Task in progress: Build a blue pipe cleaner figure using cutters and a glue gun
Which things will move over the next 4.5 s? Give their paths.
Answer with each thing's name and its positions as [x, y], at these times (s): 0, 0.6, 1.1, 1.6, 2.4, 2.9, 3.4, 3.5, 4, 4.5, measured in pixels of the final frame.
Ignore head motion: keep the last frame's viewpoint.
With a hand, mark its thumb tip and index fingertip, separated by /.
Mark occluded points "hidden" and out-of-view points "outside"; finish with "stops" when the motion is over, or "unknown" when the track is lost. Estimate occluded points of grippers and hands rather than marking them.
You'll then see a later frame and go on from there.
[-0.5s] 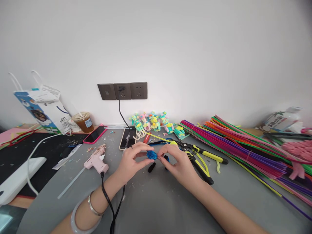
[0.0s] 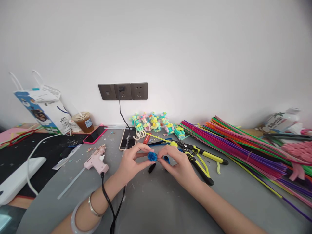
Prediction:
blue pipe cleaner figure body: [151, 157] [152, 158] [148, 149] [150, 150] stops
folded blue pipe cleaner piece: [156, 157] [156, 159] [167, 150] [176, 152] [176, 157] [176, 157] [176, 157] [176, 157] [173, 156] [176, 158]
left hand: [153, 161]/[151, 151] [154, 162]/[151, 154] [149, 153]/[146, 143] [149, 152]/[146, 144] [150, 153]/[146, 146] stops
right hand: [160, 156]/[160, 161] [160, 157]/[160, 162] [168, 151]/[168, 152] [174, 149]/[178, 153] [185, 146]/[197, 149] [191, 133]/[198, 143] [175, 152]/[177, 154] [174, 152]/[176, 154] [177, 157]/[176, 158] [174, 150]/[185, 155]

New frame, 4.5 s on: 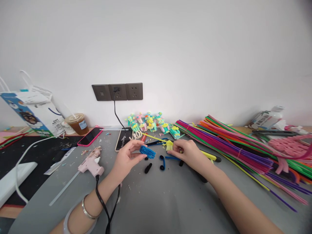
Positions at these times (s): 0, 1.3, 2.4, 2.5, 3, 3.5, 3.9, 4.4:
blue pipe cleaner figure body: [148, 152] [151, 152] [136, 144] [136, 144] [137, 143] [137, 142] stops
pink hot glue gun: [91, 164] [118, 130] [160, 151] [160, 151] [161, 151] [163, 149] [165, 147] [165, 147]
left hand: [146, 155]/[143, 145] [144, 151]/[143, 148] [141, 149]/[137, 142] [140, 149]/[137, 142] [140, 147]/[136, 142] [138, 146]/[134, 141] stops
right hand: [169, 149]/[180, 154] [115, 139]/[116, 141] [159, 153]/[153, 160] [159, 153]/[153, 161] [159, 153]/[157, 163] [161, 151]/[159, 161] [162, 150]/[162, 161] [160, 151]/[163, 158]

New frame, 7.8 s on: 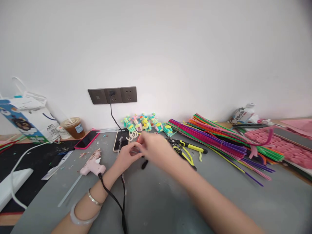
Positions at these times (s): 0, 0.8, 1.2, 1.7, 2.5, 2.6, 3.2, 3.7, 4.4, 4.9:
folded blue pipe cleaner piece: hidden [164, 150] [158, 144] [153, 146] [155, 143] [153, 145] [153, 144] [157, 143] [159, 144] [157, 146]
right hand: [139, 145]/[139, 147] [170, 151]/[169, 152] [157, 144]/[160, 146] [153, 145]/[155, 147] [155, 143]/[160, 143] [153, 145]/[159, 145] [153, 141]/[159, 145] [157, 141]/[161, 145] [157, 142]/[161, 145] [155, 144]/[157, 144]

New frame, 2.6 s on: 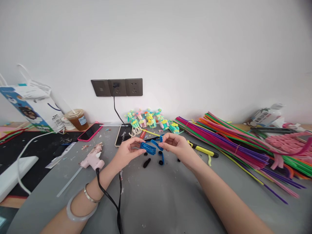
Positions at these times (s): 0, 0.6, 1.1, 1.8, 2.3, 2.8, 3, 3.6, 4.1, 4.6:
blue pipe cleaner figure body: [148, 148] [148, 148] [147, 147] [147, 147] [147, 147] [148, 148] [148, 149] [149, 151] [149, 152] [150, 157]
folded blue pipe cleaner piece: [157, 144] [157, 142] [163, 142] [164, 144] [162, 146] [159, 144] [159, 146] [161, 146] [159, 148] [158, 155]
right hand: [158, 144]/[164, 144] [158, 140]/[164, 144] [163, 140]/[167, 145] [162, 142]/[166, 144] [160, 144]/[162, 143] [156, 144]/[159, 143] [156, 144]/[159, 145] [159, 143]/[162, 146] [159, 147]/[159, 143] [157, 151]/[156, 147]

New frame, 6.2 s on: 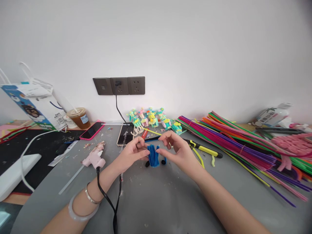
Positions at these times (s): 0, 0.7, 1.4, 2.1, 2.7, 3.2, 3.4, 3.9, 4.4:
blue pipe cleaner figure body: [153, 156] [152, 152] [150, 149] [150, 150] [149, 148] [150, 155] stops
left hand: [151, 150]/[142, 148] [149, 149]/[147, 143] [149, 151]/[147, 144] [149, 149]/[144, 141] [147, 146]/[141, 142] [150, 149]/[143, 146] [151, 149]/[143, 147] [151, 150]/[142, 146] [151, 148]/[141, 145]
right hand: [157, 149]/[159, 143] [153, 149]/[155, 149] [154, 149]/[158, 154] [155, 149]/[157, 153] [156, 147]/[158, 151] [153, 150]/[155, 155] [153, 150]/[156, 154] [152, 152]/[156, 157] [151, 152]/[156, 156]

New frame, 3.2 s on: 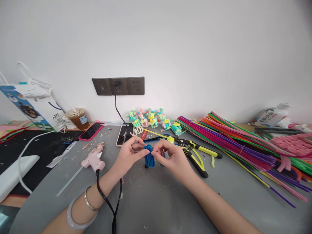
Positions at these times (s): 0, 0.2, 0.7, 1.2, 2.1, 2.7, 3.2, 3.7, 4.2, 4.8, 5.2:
blue pipe cleaner figure body: [149, 156] [149, 156] [149, 154] [149, 157] [147, 151] [147, 151] [147, 148] [148, 147] [146, 144] [147, 145] [138, 140]
left hand: [150, 149]/[142, 146] [150, 149]/[142, 148] [150, 151]/[141, 147] [151, 149]/[141, 145] [151, 157]/[153, 141] [150, 154]/[156, 143] [149, 150]/[150, 143] [150, 153]/[148, 144] [148, 148]/[145, 142] [149, 151]/[146, 145] [144, 146]/[141, 141]
right hand: [153, 151]/[155, 155] [152, 151]/[155, 155] [151, 153]/[156, 158] [151, 153]/[156, 156] [150, 155]/[148, 150] [151, 155]/[149, 151] [150, 152]/[152, 147] [156, 147]/[157, 149] [164, 141]/[163, 142] [88, 159]/[89, 148] unknown

